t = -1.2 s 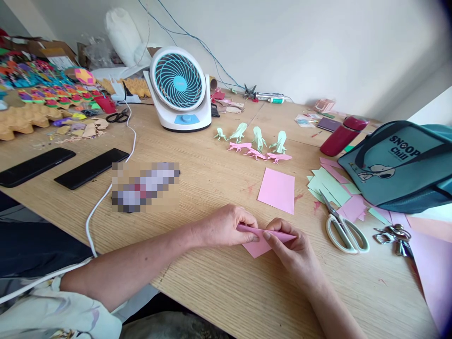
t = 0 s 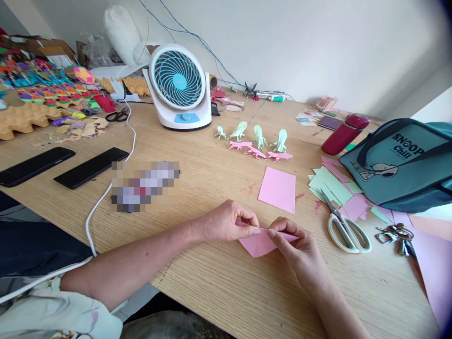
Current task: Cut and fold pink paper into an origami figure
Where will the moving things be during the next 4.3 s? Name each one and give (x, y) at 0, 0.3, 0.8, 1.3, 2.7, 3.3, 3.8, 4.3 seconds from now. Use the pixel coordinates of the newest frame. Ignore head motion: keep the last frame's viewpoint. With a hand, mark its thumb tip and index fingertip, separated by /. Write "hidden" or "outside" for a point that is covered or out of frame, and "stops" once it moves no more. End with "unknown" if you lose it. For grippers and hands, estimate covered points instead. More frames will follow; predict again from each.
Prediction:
folded pink origami paper: (262, 242) (261, 243) (256, 253) (256, 255) (261, 250) (260, 249) (265, 242) (265, 237)
left hand: (260, 233)/(255, 237) (262, 235)/(255, 240) (260, 244)/(257, 246) (259, 245)/(257, 248) (252, 247)/(247, 248) (255, 243)/(243, 245) (260, 237)/(263, 238) (263, 252)/(270, 239)
right hand: (269, 230)/(272, 241) (269, 231)/(272, 242) (265, 239)/(266, 248) (262, 242)/(264, 250) (264, 238)/(271, 249) (266, 236)/(272, 248) (272, 229)/(275, 238) (275, 239)/(269, 231)

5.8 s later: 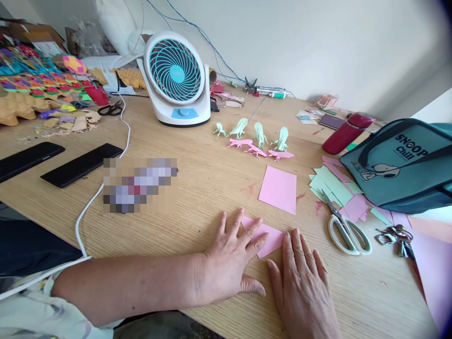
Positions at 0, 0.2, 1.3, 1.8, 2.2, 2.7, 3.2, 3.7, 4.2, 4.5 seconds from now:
folded pink origami paper: (265, 238) (266, 238) (268, 236) (272, 234) (275, 234) (271, 241) (272, 241) (272, 241) (270, 241) (269, 243)
left hand: (269, 297)/(268, 236) (268, 296)/(268, 236) (269, 291)/(268, 234) (268, 277)/(272, 234) (271, 288)/(276, 242) (255, 246)/(263, 241) (255, 236)/(260, 233) stops
right hand: (271, 262)/(287, 232) (271, 262)/(283, 232) (289, 248)/(294, 228) (291, 229)/(295, 236) (285, 225)/(290, 231) (284, 230)/(285, 230) (285, 235)/(284, 229) (282, 236)/(285, 225) (280, 237)/(281, 228) (281, 242)/(272, 237)

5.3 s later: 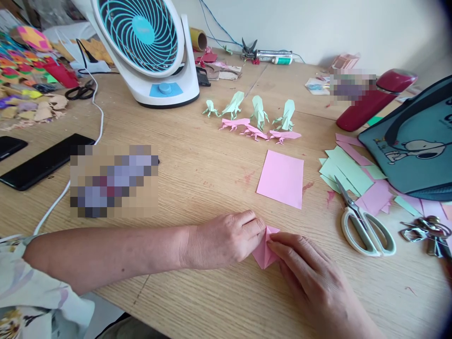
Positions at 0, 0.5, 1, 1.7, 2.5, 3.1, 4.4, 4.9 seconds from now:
left hand: (257, 241)/(257, 237) (258, 240)/(262, 232) (260, 246)/(266, 240) (259, 246)/(274, 236) (262, 245)/(271, 234) (261, 244)/(267, 236) (257, 253)/(271, 250) (257, 254)/(270, 245)
right hand: (283, 260)/(267, 247) (283, 259)/(268, 251) (285, 262)/(267, 251) (289, 262)/(266, 253) (290, 263)/(266, 253) (289, 264)/(266, 254) (295, 281)/(268, 259) (281, 304)/(265, 269)

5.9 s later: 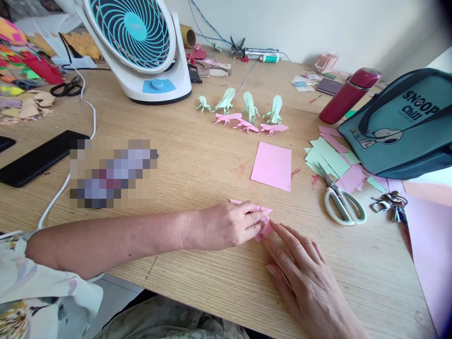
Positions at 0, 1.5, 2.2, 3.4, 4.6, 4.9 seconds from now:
folded pink origami paper: (263, 222) (263, 225) (264, 224) (262, 227) (253, 227) (252, 226)
left hand: (255, 232)/(266, 223) (250, 228)/(270, 220) (259, 258)/(267, 225) (258, 223)/(265, 213) (260, 210)/(252, 207) (259, 210)/(253, 207)
right hand: (273, 263)/(261, 235) (272, 262)/(270, 233) (283, 256)/(274, 241) (288, 243)/(280, 235) (270, 228)/(258, 227) (270, 231)/(255, 227)

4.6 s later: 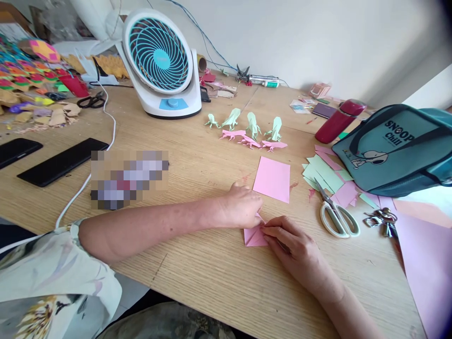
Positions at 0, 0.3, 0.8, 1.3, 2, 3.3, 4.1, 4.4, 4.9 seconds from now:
left hand: (262, 219)/(254, 216) (260, 219)/(255, 216) (260, 218)/(255, 217) (258, 224)/(256, 226) (253, 234)/(257, 234) (250, 250)/(264, 247) (249, 251)/(264, 247) (250, 250)/(263, 248) (248, 249)/(259, 248)
right hand: (271, 235)/(259, 235) (271, 239)/(257, 234) (270, 240)/(255, 231) (271, 239)/(256, 230) (273, 241)/(261, 230) (277, 246)/(260, 235) (269, 239)/(256, 222) stops

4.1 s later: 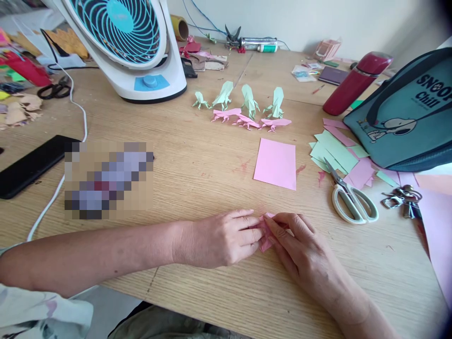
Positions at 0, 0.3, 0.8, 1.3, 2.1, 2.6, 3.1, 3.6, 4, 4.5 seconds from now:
right hand: (275, 236)/(259, 218) (273, 235)/(259, 217) (272, 236)/(261, 220) (266, 245)/(262, 222) (265, 244)/(263, 219) (265, 244)/(263, 217) (266, 244)/(263, 217) (266, 244)/(263, 218) (266, 244)/(263, 219) (279, 231)/(278, 215)

